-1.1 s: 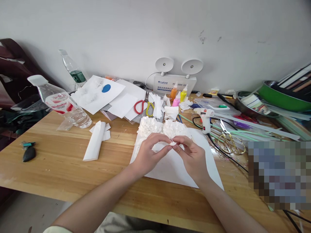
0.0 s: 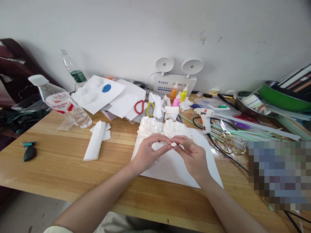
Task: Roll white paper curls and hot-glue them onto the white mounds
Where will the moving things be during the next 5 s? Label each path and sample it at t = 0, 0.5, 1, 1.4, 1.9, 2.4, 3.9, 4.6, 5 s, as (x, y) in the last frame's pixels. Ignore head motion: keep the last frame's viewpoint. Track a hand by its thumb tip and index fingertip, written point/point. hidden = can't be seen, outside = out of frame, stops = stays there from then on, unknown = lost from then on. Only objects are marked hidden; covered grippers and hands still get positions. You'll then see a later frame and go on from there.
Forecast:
small white paper curl: (173, 144) (174, 144) (174, 143) (174, 146) (172, 145) (171, 144) (158, 130) (162, 134) (163, 135)
white hot glue gun: (206, 117) (206, 117) (206, 117) (206, 117) (206, 117) (206, 117) (222, 126) (200, 143) (200, 145)
left hand: (172, 146)/(173, 146) (172, 145)/(170, 145) (173, 147)/(174, 142) (175, 151)/(173, 145) (168, 148)/(173, 145) (173, 151)/(172, 141) (160, 133)/(159, 132) (164, 135)/(162, 137) (165, 136)/(164, 137)
right hand: (174, 145)/(171, 141) (174, 146)/(171, 142) (175, 145)/(173, 145) (174, 147)/(172, 146) (174, 148)/(173, 145) (174, 147)/(174, 146) (204, 129)/(201, 132) (190, 152)/(195, 159) (191, 152)/(195, 159)

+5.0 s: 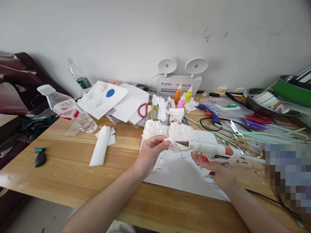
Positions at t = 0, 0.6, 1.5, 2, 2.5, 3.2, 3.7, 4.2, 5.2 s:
white hot glue gun: (210, 151) (209, 151) (210, 150) (210, 151) (210, 153) (210, 152) (210, 150) (210, 150) (218, 124)
left hand: (171, 141)/(170, 142) (173, 144)/(171, 143) (173, 144)/(172, 143) (172, 144)/(171, 143) (171, 143)/(171, 142) (171, 143)/(171, 143) (171, 143)/(171, 143) (171, 144)/(171, 143) (165, 139)/(165, 139)
right hand: (201, 158)/(205, 166) (200, 159)/(204, 167) (200, 159)/(205, 165) (200, 160)/(205, 165) (199, 162)/(207, 168) (199, 162)/(205, 165) (200, 161)/(209, 166) (200, 160)/(205, 166) (208, 126)/(206, 124)

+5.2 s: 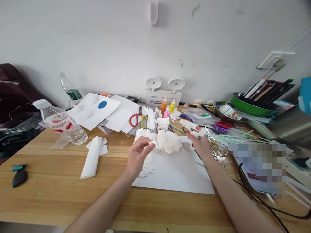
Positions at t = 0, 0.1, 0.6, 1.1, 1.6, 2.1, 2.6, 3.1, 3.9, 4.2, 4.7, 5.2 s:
small white paper curl: (153, 142) (152, 142) (143, 136) (132, 159) (134, 160) stops
left hand: (153, 144)/(153, 144) (153, 144)/(153, 144) (143, 138)/(143, 137) (132, 159)/(133, 160) (133, 159)/(133, 161) (133, 157)/(134, 160) (132, 161)/(134, 156) (133, 158)/(135, 156) (131, 160)/(133, 160) (131, 159)/(133, 159) (132, 160)/(133, 160) (132, 159)/(136, 158)
right hand: (187, 132)/(186, 130) (189, 128)/(188, 127) (187, 130)/(192, 128) (202, 134)/(206, 129) (205, 134)/(205, 129) (202, 135)/(201, 129) stops

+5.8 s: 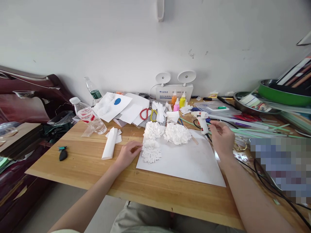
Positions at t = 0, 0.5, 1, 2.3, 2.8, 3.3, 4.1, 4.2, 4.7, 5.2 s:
white paper strip: hidden hidden hidden hidden hidden hidden (153, 105) (160, 114) (167, 152) (173, 140)
left hand: (141, 148)/(143, 147) (142, 148)/(144, 147) (141, 149)/(142, 149) (134, 144)/(136, 144) (161, 117)/(162, 115) unknown
right hand: (212, 125)/(210, 122) (211, 126)/(210, 123) (212, 125)/(210, 122) (212, 125)/(210, 123) (213, 125)/(210, 122) (216, 124)/(212, 122) (213, 124)/(210, 122) (207, 125)/(203, 124) (179, 140)/(177, 137) (178, 138)/(176, 135)

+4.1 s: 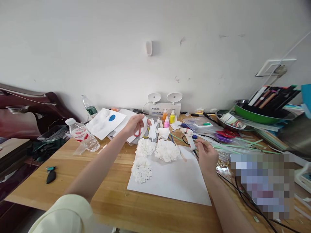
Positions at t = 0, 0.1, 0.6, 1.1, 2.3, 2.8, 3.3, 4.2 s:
white paper strip: (144, 127) (149, 136) (156, 172) (162, 160) (162, 161) (162, 161) (162, 161) (159, 165)
left hand: (146, 116)/(148, 125) (152, 128)/(151, 137) (168, 159)/(168, 166) (164, 160)/(164, 163) (162, 160)/(163, 164) (161, 161)/(165, 163) (161, 162)/(167, 164) (160, 160)/(163, 162)
right hand: (197, 143)/(195, 141) (192, 145)/(189, 143) (167, 160)/(166, 156) (167, 158)/(166, 155) (164, 163)/(165, 163) (164, 162)/(165, 162) (164, 161)/(165, 161) (166, 160)/(167, 160)

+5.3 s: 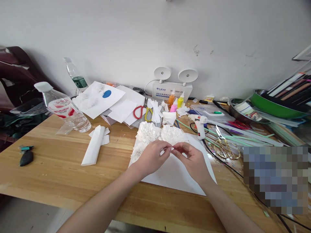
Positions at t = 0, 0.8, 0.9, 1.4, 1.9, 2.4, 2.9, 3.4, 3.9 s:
left hand: (170, 148)/(175, 152) (170, 150)/(177, 141) (170, 149)/(176, 140) (169, 147)/(172, 151) (170, 147)/(174, 149) (172, 147)/(175, 148) (171, 148)/(176, 144) (171, 147)/(174, 151) (171, 147)/(175, 151)

